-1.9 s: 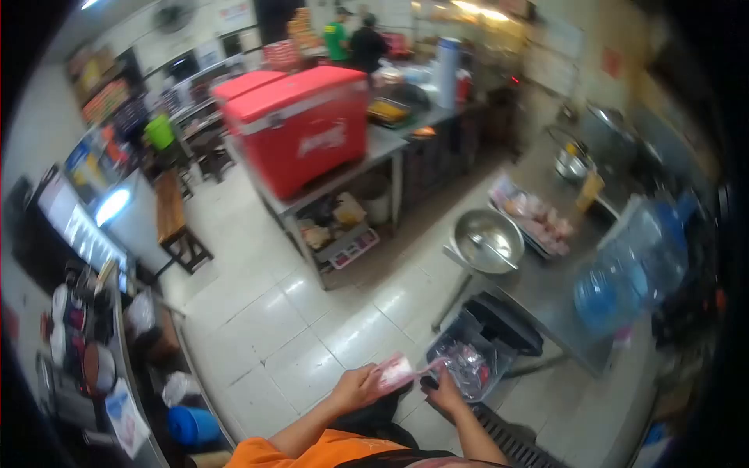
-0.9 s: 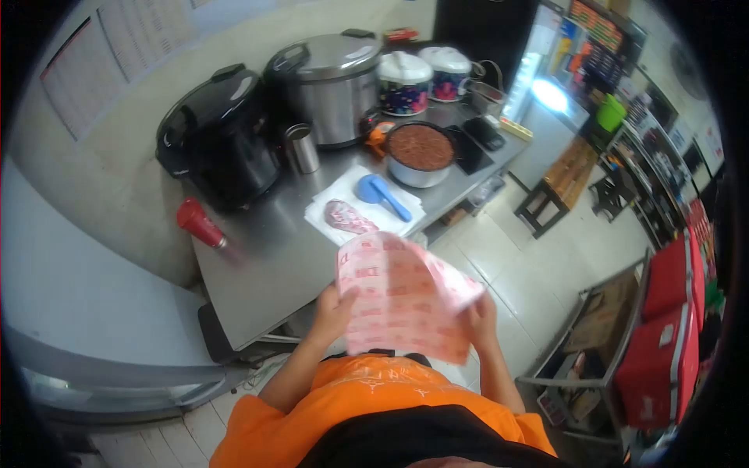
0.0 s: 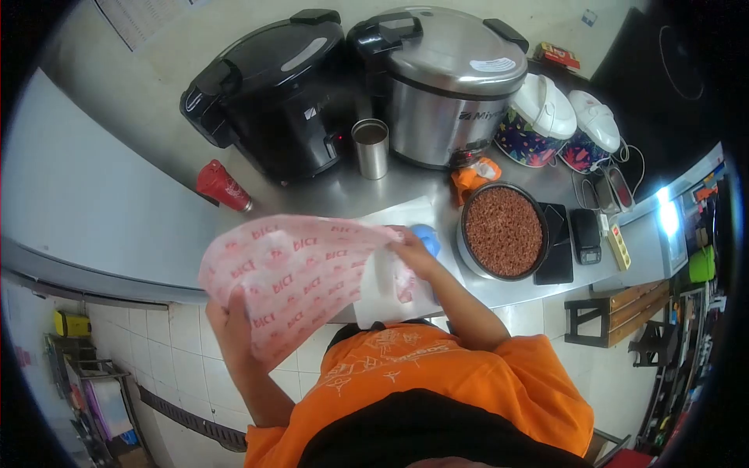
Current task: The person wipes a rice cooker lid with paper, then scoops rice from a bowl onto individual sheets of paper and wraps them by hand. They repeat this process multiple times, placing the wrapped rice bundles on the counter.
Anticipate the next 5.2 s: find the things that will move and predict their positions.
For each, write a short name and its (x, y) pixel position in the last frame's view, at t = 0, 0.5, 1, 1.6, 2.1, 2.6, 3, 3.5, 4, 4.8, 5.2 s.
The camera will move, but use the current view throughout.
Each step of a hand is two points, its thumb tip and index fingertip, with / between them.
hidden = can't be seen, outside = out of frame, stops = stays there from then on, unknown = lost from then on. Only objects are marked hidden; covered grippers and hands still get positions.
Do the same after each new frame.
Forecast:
stack of pink printed wrapping papers: (295, 278) (313, 284) (299, 273) stops
crumpled pink printed rice wrapper: (404, 275) (384, 248) (304, 271) (311, 274) stops
bunch of white paper sheets: (396, 263) (386, 265) (384, 254) (385, 257) (390, 253) (399, 256) (399, 253) (400, 243) (374, 250) (267, 151) (242, 89)
blue plastic rice scoop: (426, 240) (426, 240) (426, 240) (419, 203) (410, 185) stops
left hand: (236, 288)/(238, 276) (270, 283)/(268, 280) (265, 252)/(250, 238) (386, 315)/(401, 295) (380, 302)/(383, 297) (380, 287)/(381, 279) (384, 289)/(386, 281) (388, 272)/(393, 260) (374, 237)/(379, 237) (271, 156)/(283, 146) (190, 142)/(202, 121)
right hand: (387, 248)/(384, 230) (368, 238)/(365, 208) (319, 280)/(313, 254) (425, 221)/(436, 199) (392, 226)/(396, 209) (420, 292)/(425, 279) (421, 295)/(425, 286) (413, 279)/(415, 267) (384, 269)/(387, 255) (316, 225)/(292, 174) (294, 112)/(257, 87)

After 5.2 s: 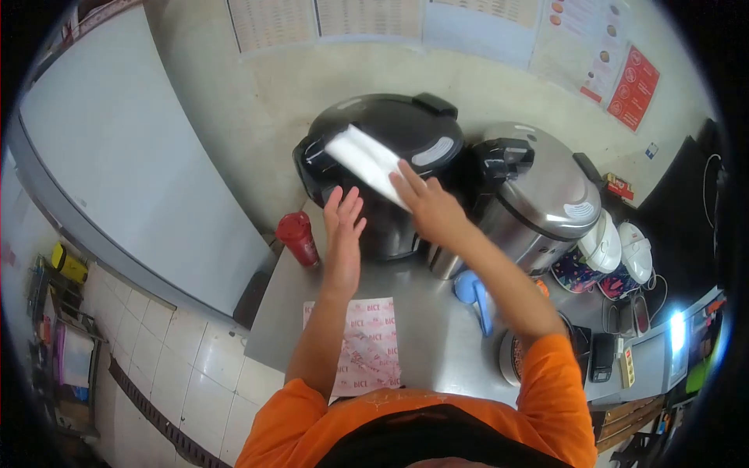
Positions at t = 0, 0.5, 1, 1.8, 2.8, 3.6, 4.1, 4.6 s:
stack of pink printed wrapping papers: (355, 345) (355, 345) (407, 341) (437, 354) stops
crumpled pink printed rice wrapper: (366, 352) (366, 352) (411, 338) (440, 356) (455, 362) (443, 360) stops
bunch of white paper sheets: (372, 166) (331, 132) (361, 143) stops
left hand: (332, 214)/(336, 188) (292, 335)/(286, 333) (370, 351)/(360, 334) (428, 374)/(428, 363) (453, 356)/(458, 353) (408, 376)/(406, 374) (415, 368)/(434, 341) (400, 378)/(411, 350)
right hand: (421, 214)/(397, 177) (354, 168)/(346, 138) (411, 351)/(413, 337) (454, 361)/(458, 354) (478, 345)/(478, 343) (477, 339)/(480, 335) (448, 403)/(465, 375) (482, 301)/(488, 296)

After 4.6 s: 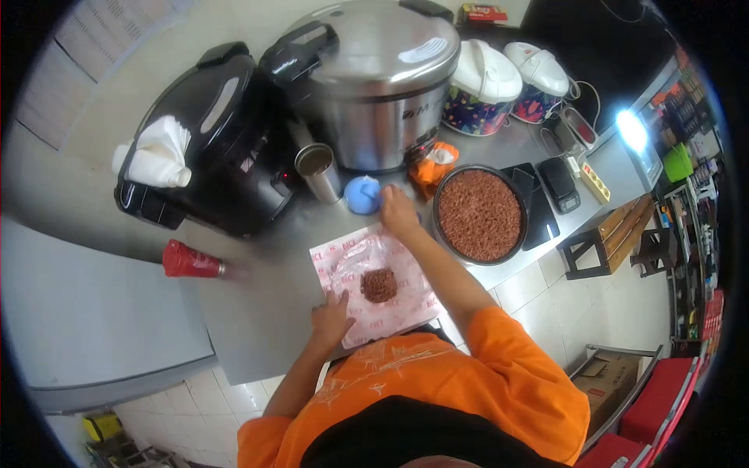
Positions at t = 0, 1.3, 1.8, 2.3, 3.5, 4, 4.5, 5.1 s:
blue plastic rice scoop: (365, 194) (466, 232) (473, 218) (464, 235) (487, 212) (396, 276) (381, 282) (421, 236)
left hand: (351, 323)/(343, 292) (439, 239)/(446, 244) (444, 246)/(428, 231) (449, 254)/(431, 198) (377, 341)/(372, 320) (360, 338)/(365, 324) (357, 334)/(358, 330) (356, 330)/(362, 321)
right hand: (382, 201)/(385, 193) (497, 247)/(489, 215) (500, 232)/(494, 204) (491, 244)/(485, 223) (498, 240)/(495, 246) (418, 281)/(413, 262) (404, 300)/(393, 275) (440, 264)/(444, 235)

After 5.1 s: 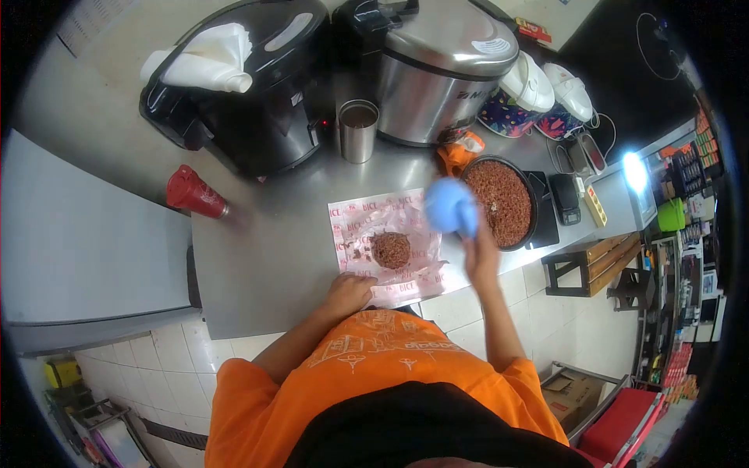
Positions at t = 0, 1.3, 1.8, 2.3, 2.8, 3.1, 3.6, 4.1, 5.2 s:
crumpled pink printed rice wrapper: (391, 249) (393, 247) (390, 253) (390, 258) (392, 260) (388, 256) (385, 254) (387, 255) (338, 228)
blue plastic rice scoop: (452, 208) (497, 194) stops
left hand: (366, 293)/(373, 284) (372, 224)/(362, 219) (389, 258)/(395, 248) (385, 275)/(393, 259) (384, 275)/(393, 259) (370, 276)/(374, 261) (368, 248)/(363, 227) (372, 263)/(374, 247) (329, 212)/(327, 204)
right hand: (468, 237)/(480, 209) (428, 251)/(435, 238) (396, 274)/(396, 257) (425, 264)/(425, 245) (435, 263)/(434, 257) (412, 276)/(411, 259) (408, 239)/(415, 228) (398, 275)/(409, 247) (389, 245)/(402, 220)

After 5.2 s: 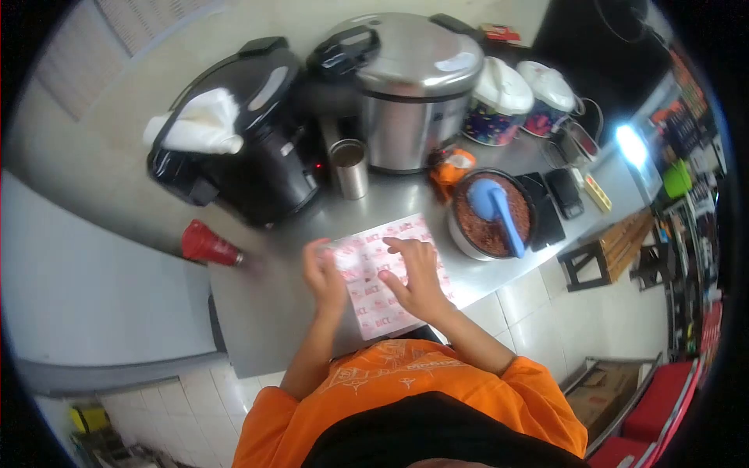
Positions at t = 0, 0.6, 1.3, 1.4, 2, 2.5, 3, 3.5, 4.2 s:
crumpled pink printed rice wrapper: (342, 262) (306, 250) stops
blue plastic rice scoop: (490, 205) (510, 186) (484, 203) (483, 204) (508, 203) (499, 187) (476, 213) (483, 230) (487, 218)
left hand: (328, 249)/(326, 242) (366, 234)/(342, 213) (473, 268)/(446, 226) (473, 270)/(440, 227) (485, 264)/(453, 221) (470, 259)/(446, 233) (472, 257)/(453, 240) (477, 257)/(455, 243) (478, 263)/(453, 235)
right hand: (384, 271)/(393, 247) (531, 201)/(536, 186) (516, 207)/(507, 191) (513, 211)/(504, 192) (539, 210)/(529, 187) (528, 195)/(521, 176) (505, 218)/(497, 198) (506, 237)/(498, 219) (516, 224)/(507, 202)

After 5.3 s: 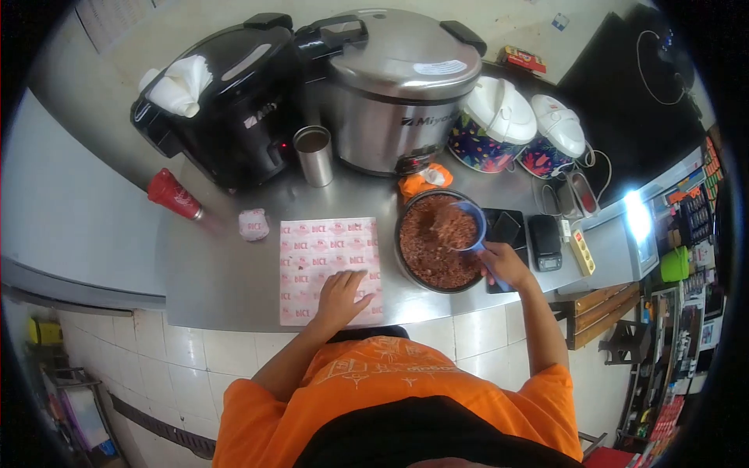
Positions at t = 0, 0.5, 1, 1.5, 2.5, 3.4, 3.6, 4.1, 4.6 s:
blue plastic rice scoop: (465, 228) (342, 260) (320, 277) (332, 257) (446, 239) stops
single pink printed wrapping sheet: (330, 269) (330, 269) (330, 269) (330, 269) (327, 272) (327, 276) (320, 278) (323, 281) (325, 287)
left hand: (370, 298)/(362, 270) (294, 332)/(302, 314) (292, 324)/(296, 315) (298, 312)/(295, 309) (292, 306)/(294, 299) (304, 255)/(304, 241) (305, 254)/(310, 247) (303, 294)/(306, 287) (299, 307)/(304, 294)
right hand: (480, 254)/(476, 258) (358, 278)/(360, 282) (315, 294)/(337, 285) (328, 279)/(352, 264) (333, 310)/(336, 304) (315, 306)/(309, 290) (307, 299)/(305, 286) (321, 310)/(325, 293) (316, 313)/(309, 290)

